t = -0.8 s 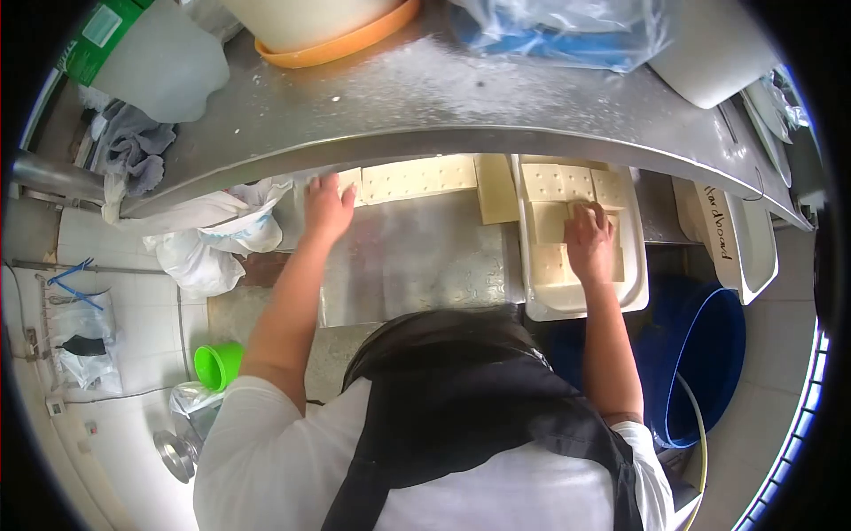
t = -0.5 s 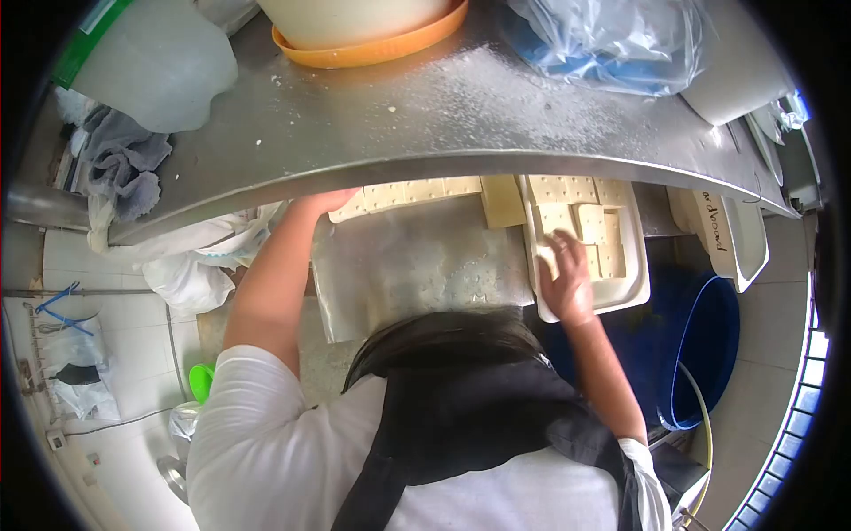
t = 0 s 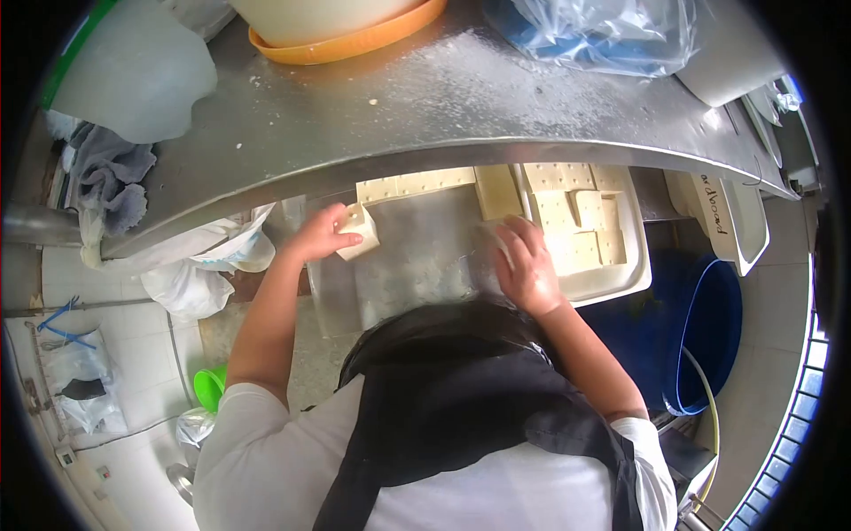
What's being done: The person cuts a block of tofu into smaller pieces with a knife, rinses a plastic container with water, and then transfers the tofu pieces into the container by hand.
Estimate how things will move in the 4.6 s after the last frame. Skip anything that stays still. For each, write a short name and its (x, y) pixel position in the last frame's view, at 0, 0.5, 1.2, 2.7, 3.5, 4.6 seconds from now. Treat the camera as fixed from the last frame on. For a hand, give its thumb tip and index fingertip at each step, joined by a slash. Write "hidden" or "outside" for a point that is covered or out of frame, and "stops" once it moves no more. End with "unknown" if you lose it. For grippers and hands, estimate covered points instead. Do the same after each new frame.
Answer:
tofu piece: (358, 232) (464, 241) (481, 183) hidden (537, 147) (537, 147)
tofu piece: (378, 190) (378, 190) (378, 190) (384, 198) (480, 263) hidden
left hand: (359, 237)/(349, 214) (431, 208)/(442, 217) (384, 263)/(373, 254) (394, 196)/(379, 172) (475, 222)/(479, 222) (412, 149)/(399, 128)
right hand: (498, 249)/(499, 224) (482, 220)/(468, 202) (505, 165)/(485, 163) (473, 291)/(468, 264) (482, 270)/(488, 220) (586, 131)/(587, 119)

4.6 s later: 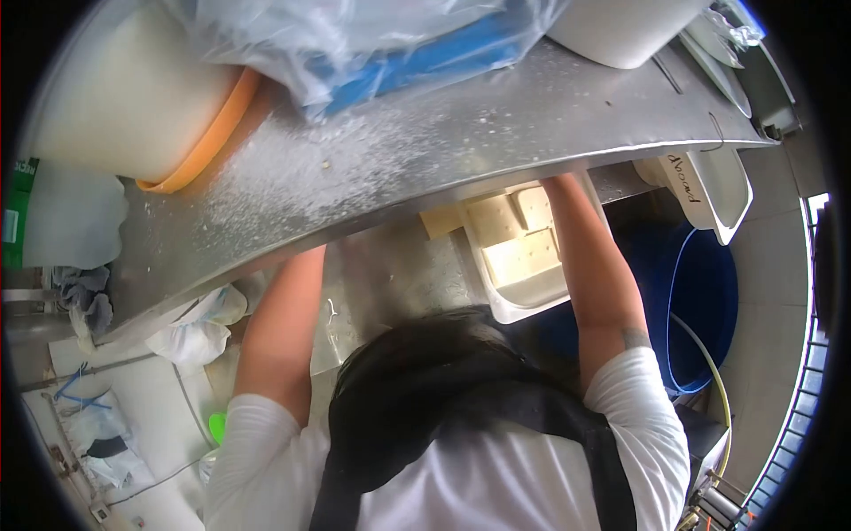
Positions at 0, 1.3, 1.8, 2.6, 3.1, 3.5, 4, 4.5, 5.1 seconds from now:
tofu piece: hidden (590, 215) (564, 199) (572, 201) stops
tofu piece: (389, 195) (389, 195) (396, 192) (454, 289) (510, 262) (505, 264) (514, 264) stops
tofu piece: (443, 222) (443, 222) (443, 222) (443, 222) (443, 222) (443, 222) (406, 227) (562, 240) (545, 248)
tofu piece: (419, 187) (419, 187) (419, 187) (419, 187) (419, 187) (419, 187) (419, 187) (401, 198) (432, 184)
flat steel tray: (388, 281) (388, 281) (388, 281) (388, 281) (380, 270) (355, 280) (349, 274) stops
left hand: (346, 184)/(331, 165) (393, 220)/(383, 221) (402, 186)/(378, 177) (429, 262)/(441, 244) (364, 296)/(330, 249) (336, 304)/(307, 256) (390, 226)/(395, 231) (383, 190)/(361, 189) (438, 191)/(418, 173)
right hand: (517, 125)/(517, 111) (599, 207)/(600, 194) (558, 193)/(581, 177) (458, 271)/(463, 241) (520, 249)/(532, 241) (513, 247)/(524, 236) (400, 240)/(424, 222) (568, 231)/(573, 217) (553, 248)/(564, 231)

